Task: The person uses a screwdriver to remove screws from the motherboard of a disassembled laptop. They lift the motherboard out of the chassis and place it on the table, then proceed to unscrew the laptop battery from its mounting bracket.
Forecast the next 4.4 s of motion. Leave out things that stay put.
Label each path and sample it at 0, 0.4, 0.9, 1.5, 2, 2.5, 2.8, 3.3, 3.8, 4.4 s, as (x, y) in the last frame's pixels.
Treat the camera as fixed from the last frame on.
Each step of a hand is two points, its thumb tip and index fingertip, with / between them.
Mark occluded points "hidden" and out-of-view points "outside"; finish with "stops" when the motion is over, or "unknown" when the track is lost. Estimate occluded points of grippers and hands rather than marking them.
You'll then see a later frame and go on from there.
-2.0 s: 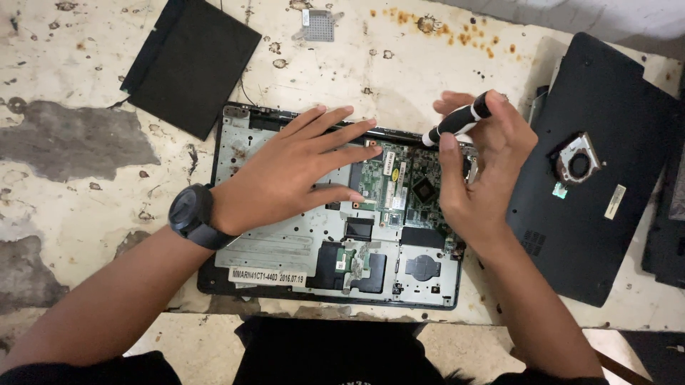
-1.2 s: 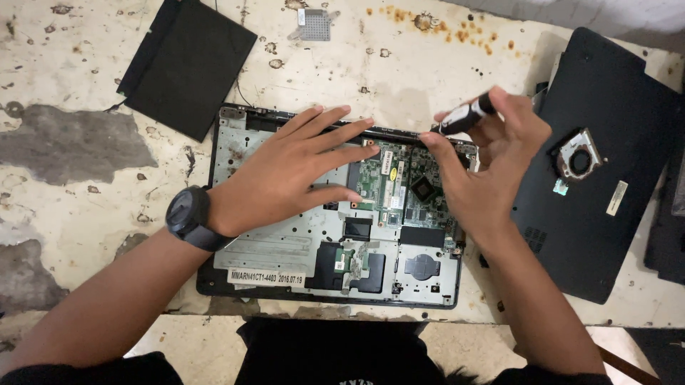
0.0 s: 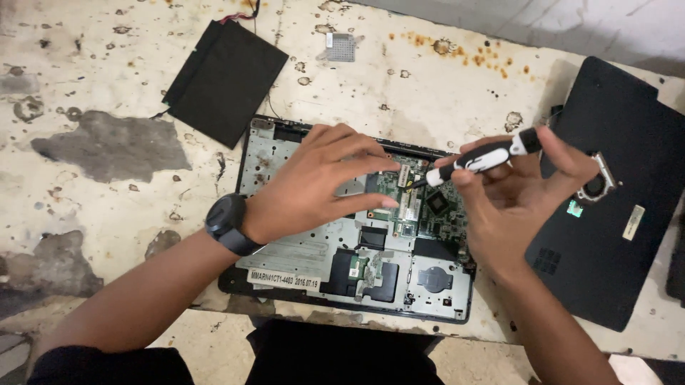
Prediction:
black and white screwdriver: (478, 159) (499, 166) (531, 165) (499, 192) (443, 213) (442, 201) (427, 227) (426, 235) (421, 238) (417, 236)
left hand: (388, 206)/(399, 171) (358, 146)/(364, 148) (344, 104)/(346, 101) (379, 149)/(389, 146) (389, 220)/(415, 194) (389, 218)/(415, 191) (387, 221)/(412, 193) stops
right hand: (460, 167)/(541, 142) (476, 168)/(567, 175) (502, 162)/(608, 174) (485, 201)/(554, 187) (434, 213)/(477, 204) (437, 205)/(478, 182) (420, 228)/(457, 220) (408, 230)/(459, 237) (429, 248)/(445, 241) (422, 239)/(442, 233)

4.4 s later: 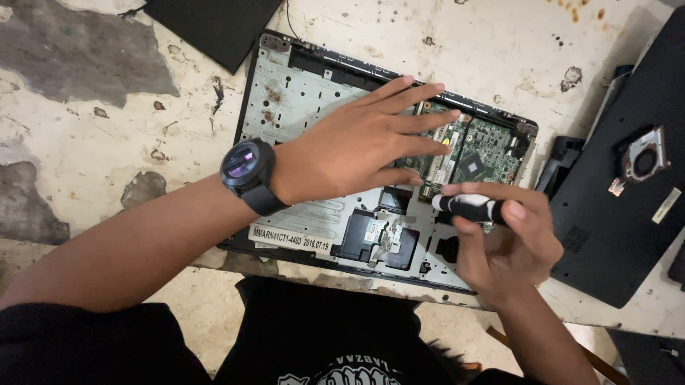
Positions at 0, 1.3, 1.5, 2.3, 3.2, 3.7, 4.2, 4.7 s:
black and white screwdriver: (469, 207) (486, 204) (487, 203) (490, 195) (572, 204) outside outside (617, 271)
left hand: (416, 182)/(446, 151) (422, 185)/(457, 155) (420, 184)/(455, 151) (422, 185)/(457, 153) (446, 205)/(446, 196) (365, 8)/(370, 2) (370, 15)/(385, 2) (405, 64)/(417, 61)
right hand: (468, 210)/(512, 209) (483, 219)/(532, 194) (474, 215)/(530, 193) (482, 209)/(529, 188) (543, 203)/(667, 224) outside outside (599, 265)/(679, 286)

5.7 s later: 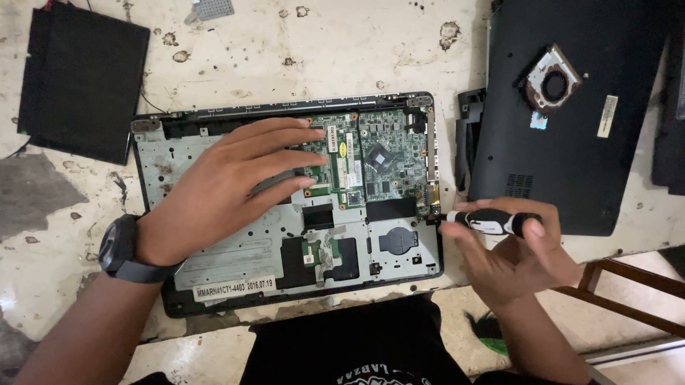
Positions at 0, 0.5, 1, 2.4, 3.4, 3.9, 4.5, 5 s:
black and white screwdriver: (484, 221) (478, 224) (471, 224) (485, 225) (480, 225) (478, 224) (499, 226) (447, 239)
left hand: (303, 187)/(328, 160) (304, 188)/(327, 162) (259, 147)/(277, 131) (277, 159)/(286, 123) (277, 157)/(287, 121) (276, 159)/(285, 120) (277, 158)/(287, 122) (329, 251)/(338, 192)
right hand: (441, 223)/(535, 225) (451, 236)/(524, 233) (471, 238)/(523, 227) (473, 231)/(540, 228) (475, 225)/(528, 228) (472, 227)/(531, 223) (480, 226)/(555, 228) (416, 237)/(516, 241)

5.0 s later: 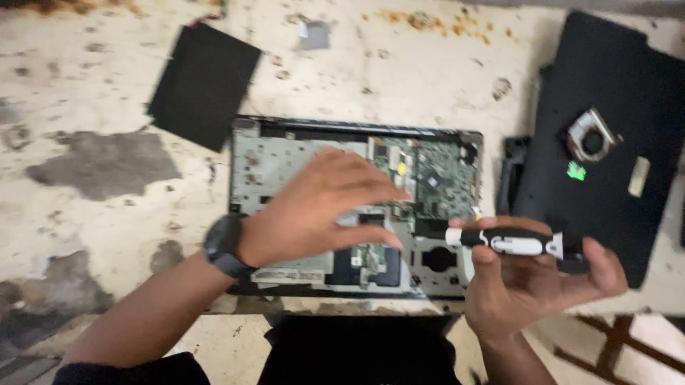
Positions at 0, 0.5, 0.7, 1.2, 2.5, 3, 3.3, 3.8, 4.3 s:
black and white screwdriver: (511, 242) (535, 249) (556, 251) (562, 258) (509, 213) (504, 216) (505, 216) (547, 193) (526, 160)
green laptop motherboard: (424, 179) (424, 179) (424, 179) (424, 179) (424, 179) (422, 183) (424, 181) (440, 168) (451, 171)
left hand: (393, 248)/(406, 200) (356, 153)/(366, 158) (297, 80)/(299, 68) (305, 80)/(306, 76) (371, 207)/(385, 164) (373, 207)/(380, 169) (374, 207)/(376, 171) (382, 180)/(391, 155) (367, 166)/(393, 152)
right hand: (479, 241)/(574, 245) (522, 243)/(617, 256) (544, 246)/(628, 260) (547, 251)/(629, 264) (476, 251)/(483, 216) (467, 251)/(475, 216) (467, 254)/(474, 216) (511, 218)/(507, 187) (522, 182)/(507, 158)

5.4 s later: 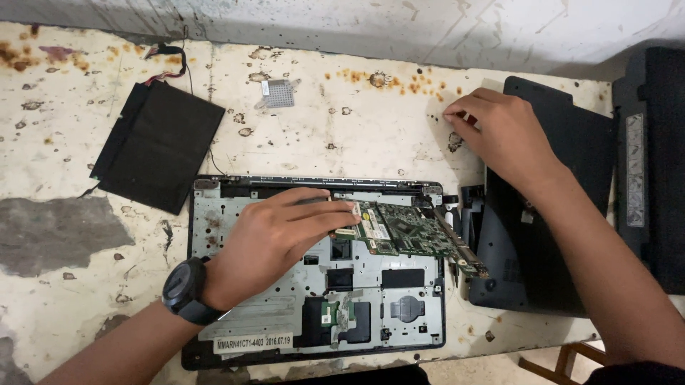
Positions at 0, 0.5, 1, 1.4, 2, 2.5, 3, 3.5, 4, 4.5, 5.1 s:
right hand: (450, 120)/(449, 114) (406, 100)/(403, 101) (311, 102)/(310, 98) (384, 81)/(370, 75) (435, 124)/(431, 114) (438, 122)/(437, 121) (401, 103)/(405, 103) (308, 112)/(311, 104) (323, 100)/(320, 92) (434, 116)/(426, 108) (429, 110)/(433, 105)

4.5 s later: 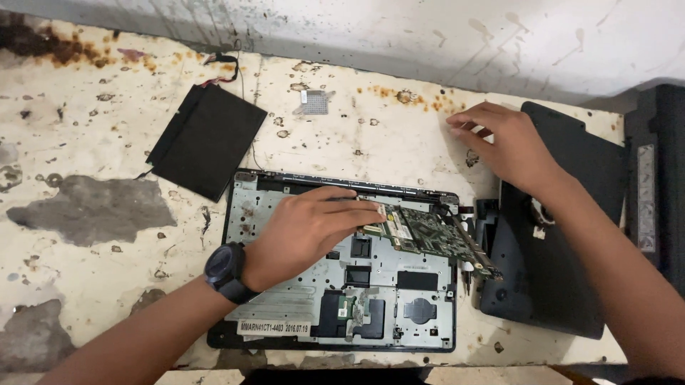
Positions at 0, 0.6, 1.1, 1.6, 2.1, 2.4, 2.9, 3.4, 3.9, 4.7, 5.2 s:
green laptop motherboard: (426, 232) (427, 233) (428, 231) (427, 232) (427, 234) (425, 234) (424, 235) (422, 234) (421, 235) (434, 225) (467, 151)
left hand: (360, 226)/(383, 217) (359, 222)/(381, 218) (358, 222)/(379, 218) (356, 221)/(377, 217) (356, 223)/(378, 219) (354, 223)/(376, 217) (355, 221)/(377, 217) (356, 220)/(379, 216) (357, 221)/(379, 217) (360, 215)/(378, 197) (365, 214)/(374, 173)
right hand: (457, 132)/(450, 125) (453, 127)/(456, 123) (355, 109)/(356, 107) (350, 109)/(348, 109) (352, 114)/(350, 109) (361, 155)/(355, 147) (346, 152)/(341, 142) (317, 149)/(313, 144) (290, 149)/(289, 149) (507, 290)/(464, 200) (491, 179)/(491, 191)

